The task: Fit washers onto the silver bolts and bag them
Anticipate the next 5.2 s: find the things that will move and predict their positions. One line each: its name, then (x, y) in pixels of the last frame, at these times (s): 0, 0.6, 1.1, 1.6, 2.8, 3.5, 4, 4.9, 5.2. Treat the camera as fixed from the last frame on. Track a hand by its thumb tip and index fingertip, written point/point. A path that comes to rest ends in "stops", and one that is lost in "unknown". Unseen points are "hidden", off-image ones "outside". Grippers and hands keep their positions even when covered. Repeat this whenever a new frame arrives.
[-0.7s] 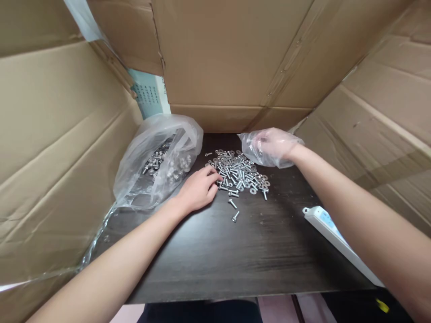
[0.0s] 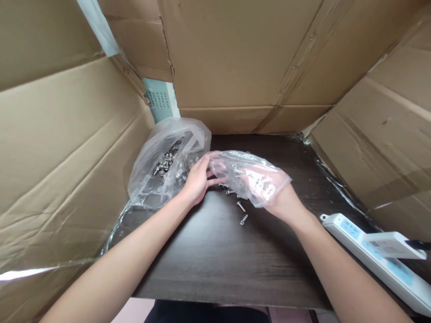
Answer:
small clear plastic bag: (248, 176) (219, 173) (232, 175) (274, 187) (249, 174) (237, 168) (253, 168) (233, 165) (230, 164)
left hand: (208, 156)/(218, 155) (188, 155)/(204, 151) (206, 155)/(219, 155) (286, 213)/(288, 181) (288, 264)/(289, 266) outside/(214, 322) unknown
right hand: (242, 176)/(232, 173) (252, 176)/(245, 176) (251, 192)/(234, 190) unknown

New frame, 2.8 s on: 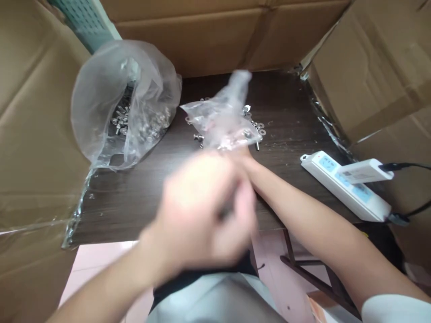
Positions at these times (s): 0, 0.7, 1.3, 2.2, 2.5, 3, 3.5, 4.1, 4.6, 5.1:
small clear plastic bag: (224, 118) (208, 112) (225, 107) (197, 103) (195, 104) (194, 104) (191, 104) (196, 102) (231, 84) (243, 86)
left hand: (245, 199)/(246, 201) (201, 248)/(202, 246) unknown
right hand: (210, 129)/(207, 134) (205, 129)/(204, 135) (220, 120)/(221, 122) (225, 114)/(220, 110) (232, 116)/(222, 116) (209, 140)/(203, 137) (226, 111)/(221, 117) (214, 126)/(225, 100) (244, 103)/(248, 109) (240, 111)/(237, 112)

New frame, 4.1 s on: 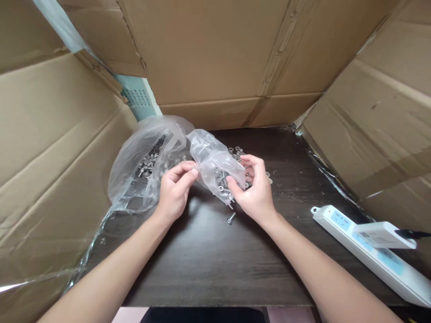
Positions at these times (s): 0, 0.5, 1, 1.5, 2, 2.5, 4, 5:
small clear plastic bag: (215, 163) (243, 151) (253, 150) (245, 141) (222, 153) (215, 159) (299, 125) (290, 132)
left hand: (199, 171)/(198, 175) (220, 188)/(218, 190) (221, 191)/(220, 193) (218, 191)/(220, 194) (222, 185)/(219, 196) (218, 187)/(217, 183) (227, 178)/(225, 177) (205, 189)/(219, 176)
right hand: (228, 179)/(238, 160) (254, 162)/(258, 167) (250, 166)/(247, 167) (246, 165)/(250, 168) (234, 174)/(240, 182) (225, 183)/(233, 193) (291, 135)/(314, 133) (231, 178)/(226, 174)

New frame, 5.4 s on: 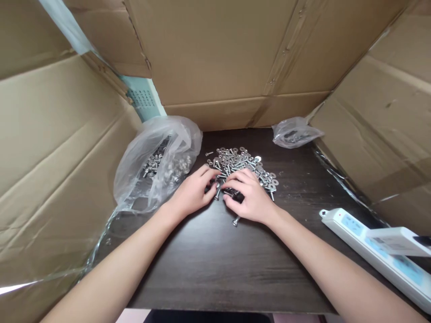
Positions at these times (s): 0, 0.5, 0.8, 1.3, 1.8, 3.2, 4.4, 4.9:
left hand: (215, 185)/(221, 175) (216, 183)/(220, 177) (220, 184)/(222, 178) (222, 183)/(224, 171) (224, 187)/(227, 181) (223, 188)/(223, 186) stops
right hand: (225, 193)/(222, 190) (232, 178)/(230, 175) (226, 184)/(222, 178) (231, 183)/(231, 181) (231, 183)/(230, 182) (228, 183)/(233, 192) (228, 187)/(229, 185) (229, 190)/(229, 189)

